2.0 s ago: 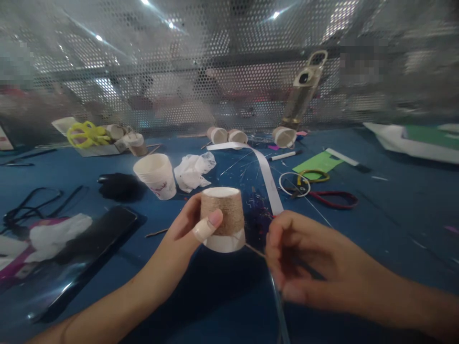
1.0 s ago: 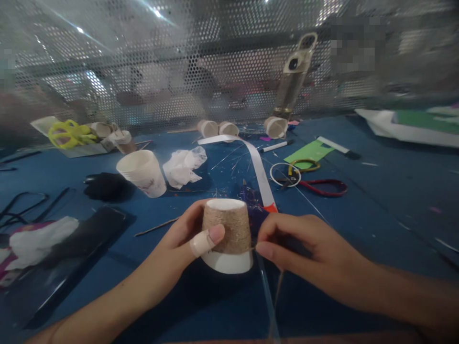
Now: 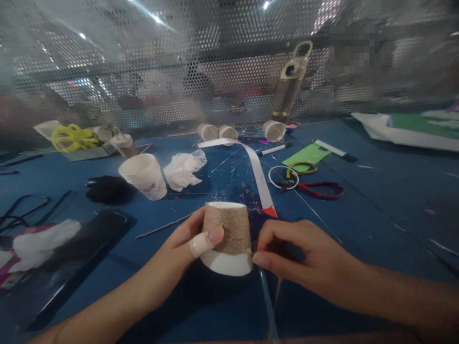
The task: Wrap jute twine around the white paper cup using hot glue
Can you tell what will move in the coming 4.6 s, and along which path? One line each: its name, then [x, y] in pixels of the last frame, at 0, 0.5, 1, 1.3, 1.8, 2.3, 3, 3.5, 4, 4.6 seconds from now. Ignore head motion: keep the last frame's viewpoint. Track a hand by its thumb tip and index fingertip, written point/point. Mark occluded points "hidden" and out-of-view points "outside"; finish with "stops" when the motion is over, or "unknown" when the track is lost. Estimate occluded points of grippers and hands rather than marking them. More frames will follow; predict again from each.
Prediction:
twine-wrapped paper cup: [227, 238] [220, 233] [222, 238] [221, 235] [228, 239] [231, 241] [204, 209] [202, 215] [201, 212] [206, 217]
blue hot glue gun: [258, 219] [258, 219] [258, 219] [258, 219] [258, 219] [258, 219] [261, 219] [271, 208] [313, 227] [319, 243]
long jute twine strand: [253, 255] [250, 264] [261, 250] [250, 253] [258, 254] [260, 251] [232, 254] [230, 259] [232, 258] [228, 267]
left hand: [226, 221]/[236, 211] [211, 214]/[228, 203] [213, 220]/[231, 209] [215, 216]/[230, 208] [228, 223]/[235, 212] [230, 225]/[237, 213] [196, 192]/[213, 191] [192, 195]/[206, 190] [189, 192]/[201, 188] [196, 197]/[207, 188]
right hand: [245, 262]/[267, 267] [255, 276]/[279, 289] [268, 244]/[283, 259] [252, 258]/[259, 260] [257, 253]/[273, 270] [258, 244]/[274, 263] [276, 217]/[263, 210] [276, 216]/[271, 204] [273, 230]/[283, 241] [280, 248]/[298, 253]

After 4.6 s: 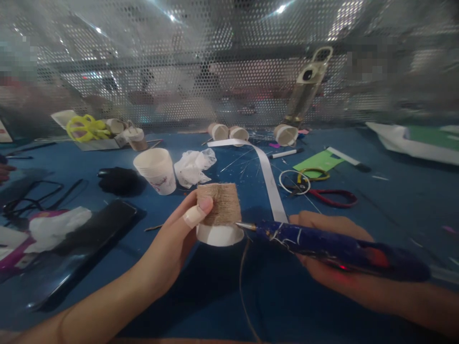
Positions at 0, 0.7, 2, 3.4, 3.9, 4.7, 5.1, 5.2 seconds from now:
blue hot glue gun: [337, 250] [333, 254] [333, 258] [328, 253] [329, 252] [331, 254] [321, 244] [318, 241]
left hand: [212, 194]/[221, 186] [213, 192]/[218, 186] [222, 193]/[219, 187] [217, 190]/[218, 186] stops
right hand: [293, 252]/[312, 259] [296, 252]/[319, 263] [297, 256]/[317, 265] [298, 251]/[314, 259] [293, 254]/[316, 260] [295, 253]/[315, 261] [296, 242]/[313, 254] [293, 238]/[312, 249]

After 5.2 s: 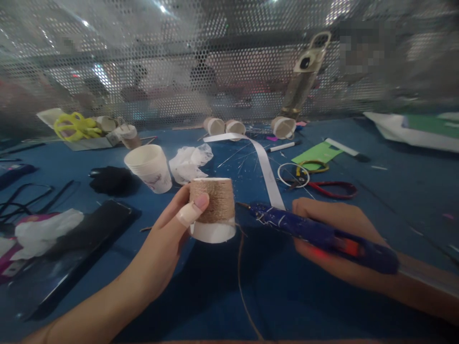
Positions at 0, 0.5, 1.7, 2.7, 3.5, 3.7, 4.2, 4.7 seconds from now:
twine-wrapped paper cup: [213, 209] [214, 210] [224, 220] [228, 225] [237, 238] [242, 244] [235, 233] [230, 228]
blue hot glue gun: [320, 235] [284, 208] [275, 206] stops
long jute twine strand: [239, 260] [240, 260] [246, 259] [258, 258] [259, 259] [260, 291] [258, 255] [256, 243]
left hand: [211, 186]/[213, 183] [210, 186]/[214, 185] [223, 197]/[226, 191] [232, 203]/[231, 197] [245, 228]/[243, 208] [255, 239]/[249, 212] [236, 225]/[239, 202] [233, 211]/[232, 198]
right hand: [293, 233]/[314, 244] [281, 214]/[286, 210] [274, 288]/[249, 270] [275, 289]/[258, 287] [271, 278]/[263, 283] [271, 277]/[265, 283] [272, 274]/[262, 278] [273, 261]/[265, 265]

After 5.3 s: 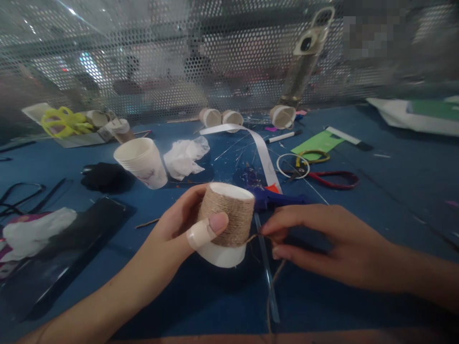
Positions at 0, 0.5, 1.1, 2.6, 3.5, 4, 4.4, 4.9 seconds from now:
twine-wrapped paper cup: [225, 224] [225, 224] [228, 227] [233, 235] [240, 249] [239, 246] [235, 241] [236, 239]
long jute twine strand: [255, 235] [256, 245] [256, 251] [265, 265] [271, 278] [269, 277] [270, 271] [271, 267]
left hand: [227, 206]/[227, 191] [232, 207]/[227, 191] [236, 213]/[231, 194] [244, 230]/[242, 205] [242, 257]/[252, 211] [247, 261]/[251, 211] [244, 253]/[245, 206] [246, 248]/[243, 207]
right hand: [272, 250]/[261, 238] [273, 249]/[269, 253] [270, 255]/[267, 259] [271, 262]/[257, 267] [270, 262]/[257, 268] [272, 260]/[260, 266] [270, 266]/[257, 270] [270, 272]/[255, 272]

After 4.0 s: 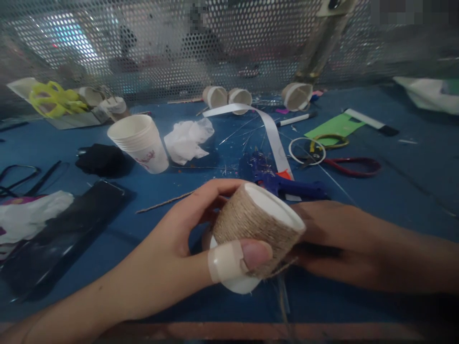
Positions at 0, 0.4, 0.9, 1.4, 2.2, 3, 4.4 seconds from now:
twine-wrapped paper cup: [253, 236] [249, 230] stops
long jute twine strand: [283, 269] [282, 261] [283, 257] [284, 257] [284, 258] [284, 263] [284, 262]
left hand: [263, 253]/[268, 196] [260, 244]/[261, 190] [262, 239]/[258, 191] [262, 239]/[258, 189] [264, 239]/[250, 187] [248, 236]/[262, 190] [245, 236]/[259, 190]
right hand: [285, 250]/[271, 256] [283, 257]/[268, 260] [283, 262]/[264, 261] [283, 259]/[263, 261] [283, 264]/[264, 262] stops

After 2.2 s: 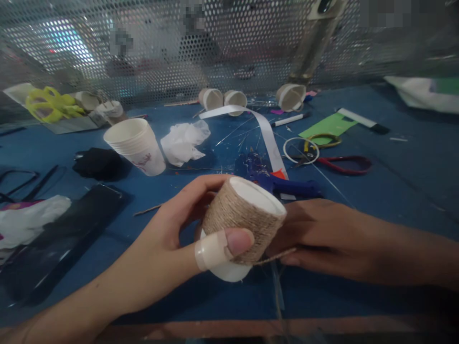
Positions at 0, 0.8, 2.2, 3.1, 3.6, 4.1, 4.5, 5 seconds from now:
twine-wrapped paper cup: [242, 226] [242, 227] [242, 227] [250, 234] [255, 242] [258, 249] [258, 252] [260, 255]
long jute twine strand: [278, 256] [278, 261] [278, 260] [278, 286] [280, 297] [281, 310] [281, 316] [282, 321]
left hand: [252, 237]/[243, 188] [240, 235]/[253, 190] [238, 235]/[250, 190] [255, 268]/[257, 201] [266, 282]/[261, 210] [267, 291]/[270, 214] [269, 296]/[271, 220] [271, 306]/[270, 222]

